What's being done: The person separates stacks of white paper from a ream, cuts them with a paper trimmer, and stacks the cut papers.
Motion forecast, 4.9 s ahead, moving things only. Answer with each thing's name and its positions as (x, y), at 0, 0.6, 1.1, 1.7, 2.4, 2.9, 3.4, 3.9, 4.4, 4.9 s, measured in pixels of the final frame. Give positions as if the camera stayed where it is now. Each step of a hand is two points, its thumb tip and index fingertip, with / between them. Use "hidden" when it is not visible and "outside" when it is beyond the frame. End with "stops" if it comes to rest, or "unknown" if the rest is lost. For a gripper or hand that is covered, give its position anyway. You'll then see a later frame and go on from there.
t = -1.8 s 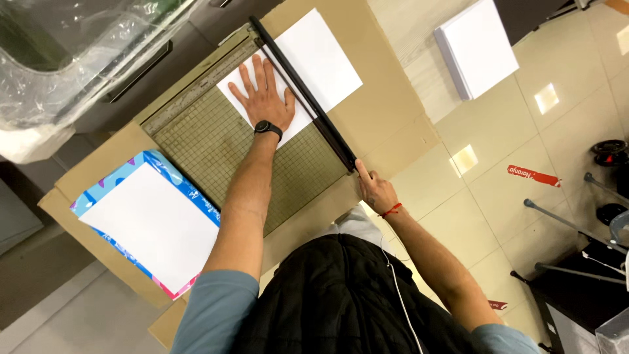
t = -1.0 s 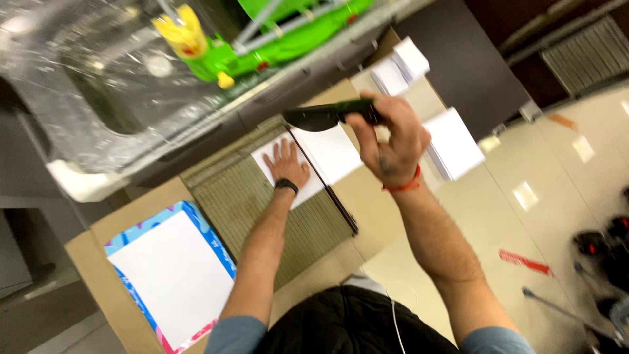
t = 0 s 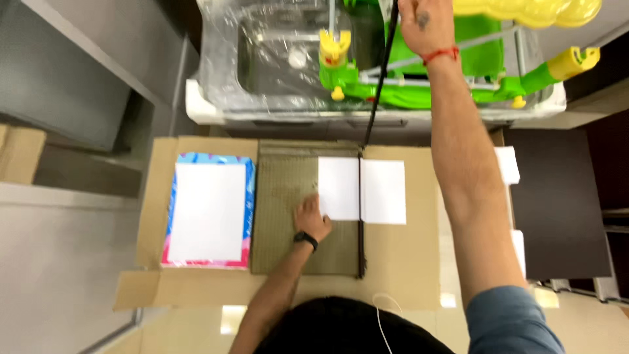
black paper trimmer blade arm: (381, 74) (365, 135) stops
stack of white paper sheets: (361, 190) (363, 193) (373, 192) (380, 196) (415, 308) (395, 271) (307, 230) (312, 228) (324, 233) (398, 227)
left hand: (328, 215)/(317, 192) (331, 223)/(325, 200) (340, 224)/(330, 197) (367, 187)/(371, 158) (388, 298)/(399, 273) (367, 259)/(367, 244) (286, 229)/(282, 222) (291, 229)/(292, 225) (303, 225)/(298, 224) (340, 229)/(335, 220)
right hand: (404, 8)/(411, 4) (367, 205)/(366, 206) (395, 202)/(394, 203) (423, 287)/(430, 306) (406, 318)/(405, 320) (403, 285)/(407, 279) (326, 232)/(327, 227) (322, 231)/(324, 225) (338, 251)/(341, 248) (400, 253)/(398, 254)

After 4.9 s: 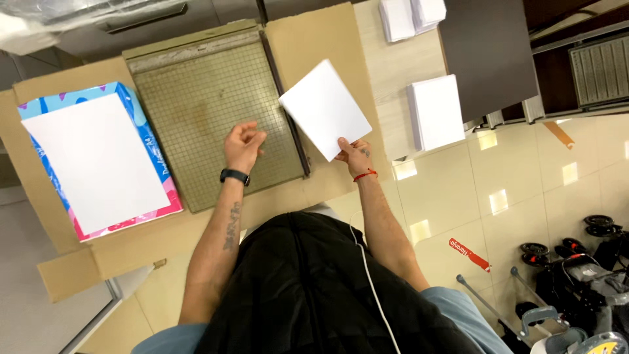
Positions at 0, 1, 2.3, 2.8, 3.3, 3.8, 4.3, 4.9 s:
stack of white paper sheets: (325, 109) (314, 91) stops
stack of white paper sheets: hidden hidden hidden hidden (103, 160) (117, 166) (120, 165) (124, 167)
left hand: (264, 134)/(256, 125) (247, 178)/(242, 172) (243, 241)/(242, 232) (161, 247)/(154, 238) (106, 222)/(77, 211) (115, 226)/(97, 212) (122, 221)/(109, 207) (124, 216)/(111, 210)
right hand: (337, 137)/(336, 139) (334, 127)/(333, 129) (256, 219)/(260, 221) (178, 226)/(180, 225) (143, 211)/(123, 191) (140, 215)/(129, 188) (119, 219)/(125, 189) (121, 210)/(129, 191)

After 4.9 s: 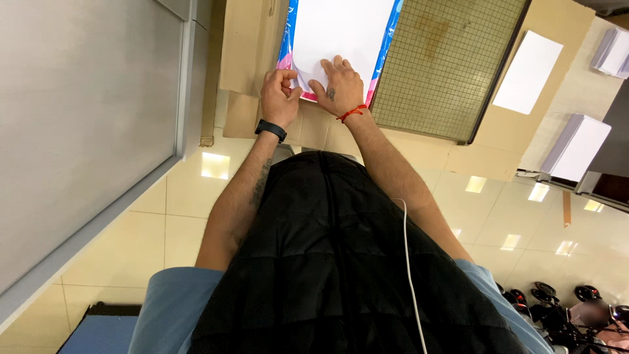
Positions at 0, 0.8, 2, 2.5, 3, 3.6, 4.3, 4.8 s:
right hand: (308, 81)/(322, 65) (312, 73)/(316, 52) (302, 86)/(316, 55) (306, 83)/(317, 55) (306, 81)/(317, 55) (307, 81)/(315, 56) stops

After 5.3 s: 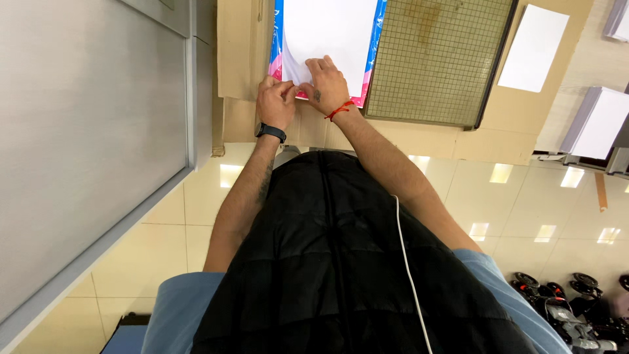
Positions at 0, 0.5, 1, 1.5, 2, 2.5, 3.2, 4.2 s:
stack of white paper sheets: (328, 34) (329, 32) (327, 21) (395, 86) (440, 90) (430, 82) (431, 73) (484, 29)
left hand: (296, 85)/(295, 84) (291, 86)/(294, 84) (288, 101)/(293, 82) (330, 62)/(313, 17) (389, 91)/(389, 84) (391, 96)/(390, 85) (405, 91)/(390, 85) (472, 41)/(476, 10)
right hand: (303, 83)/(306, 65) (304, 89)/(306, 69) (312, 75)/(309, 71) (448, 109)/(447, 107) (507, 98)/(509, 94) (469, 88)/(467, 84) (468, 102)/(468, 103) (507, 64)/(507, 70)

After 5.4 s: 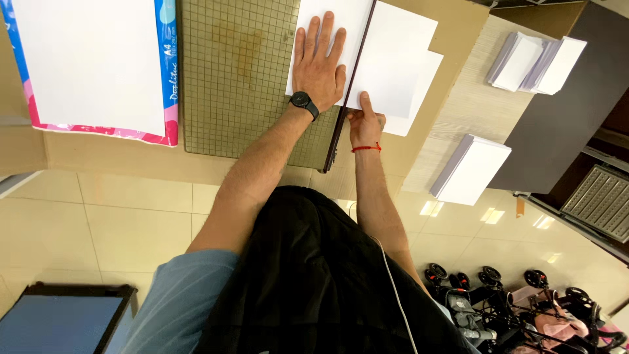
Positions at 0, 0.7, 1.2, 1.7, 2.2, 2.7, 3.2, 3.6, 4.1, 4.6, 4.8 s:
black paper trimmer blade arm: hidden outside outside outside (380, 93) (347, 91) (341, 83) (335, 76) (348, 105) (468, 63) outside
stack of white paper sheets: (360, 55) (349, 56) (354, 56) (353, 58) (346, 56) (352, 59) (356, 62) (356, 58) (351, 59) (354, 57) (354, 54)
left hand: (340, 66)/(343, 30) (346, 62)/(346, 21) (351, 59)/(358, 7) (353, 59)/(358, 5) (346, 68)/(355, 22) (344, 66)/(355, 27) (343, 71)/(356, 29) (342, 75)/(355, 33) (342, 70)/(357, 29) (346, 64)/(358, 24) (339, 76)/(347, 43)
right hand: (364, 93)/(372, 117) outside unknown

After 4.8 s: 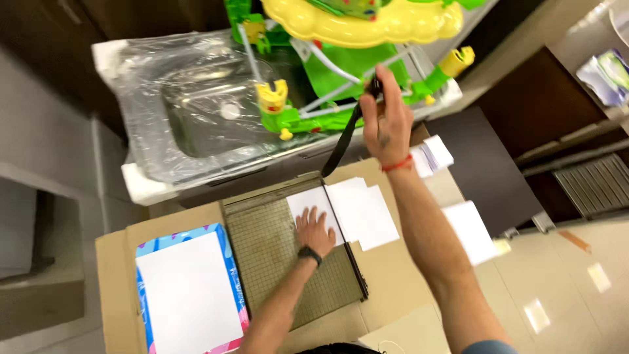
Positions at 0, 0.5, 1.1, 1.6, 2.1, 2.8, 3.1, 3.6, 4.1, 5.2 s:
black paper trimmer blade arm: (347, 133) (317, 88) (319, 156) (319, 156) (319, 156) (319, 156) (319, 156) hidden hidden hidden
stack of white paper sheets: (331, 213) (333, 211) (335, 210) (338, 208) (357, 209) (418, 284) (428, 299) (372, 264) (309, 266) (312, 264)
left hand: (332, 230)/(324, 211) (315, 253)/(303, 236) (317, 247)/(305, 230) (334, 243)/(323, 221) (350, 204)/(332, 179) (402, 279)/(396, 250) (398, 292)/(396, 269) (352, 269)/(349, 261) (283, 277)/(284, 272) (287, 272)/(289, 272)
right hand: (367, 96)/(380, 70) (316, 13)/outside (338, 198)/(338, 195) (360, 224)/(362, 223) (417, 259)/(423, 268) (425, 298)/(419, 299) (439, 308)/(441, 309) (393, 271)/(391, 270) (326, 262)/(322, 255) (328, 258)/(327, 252)

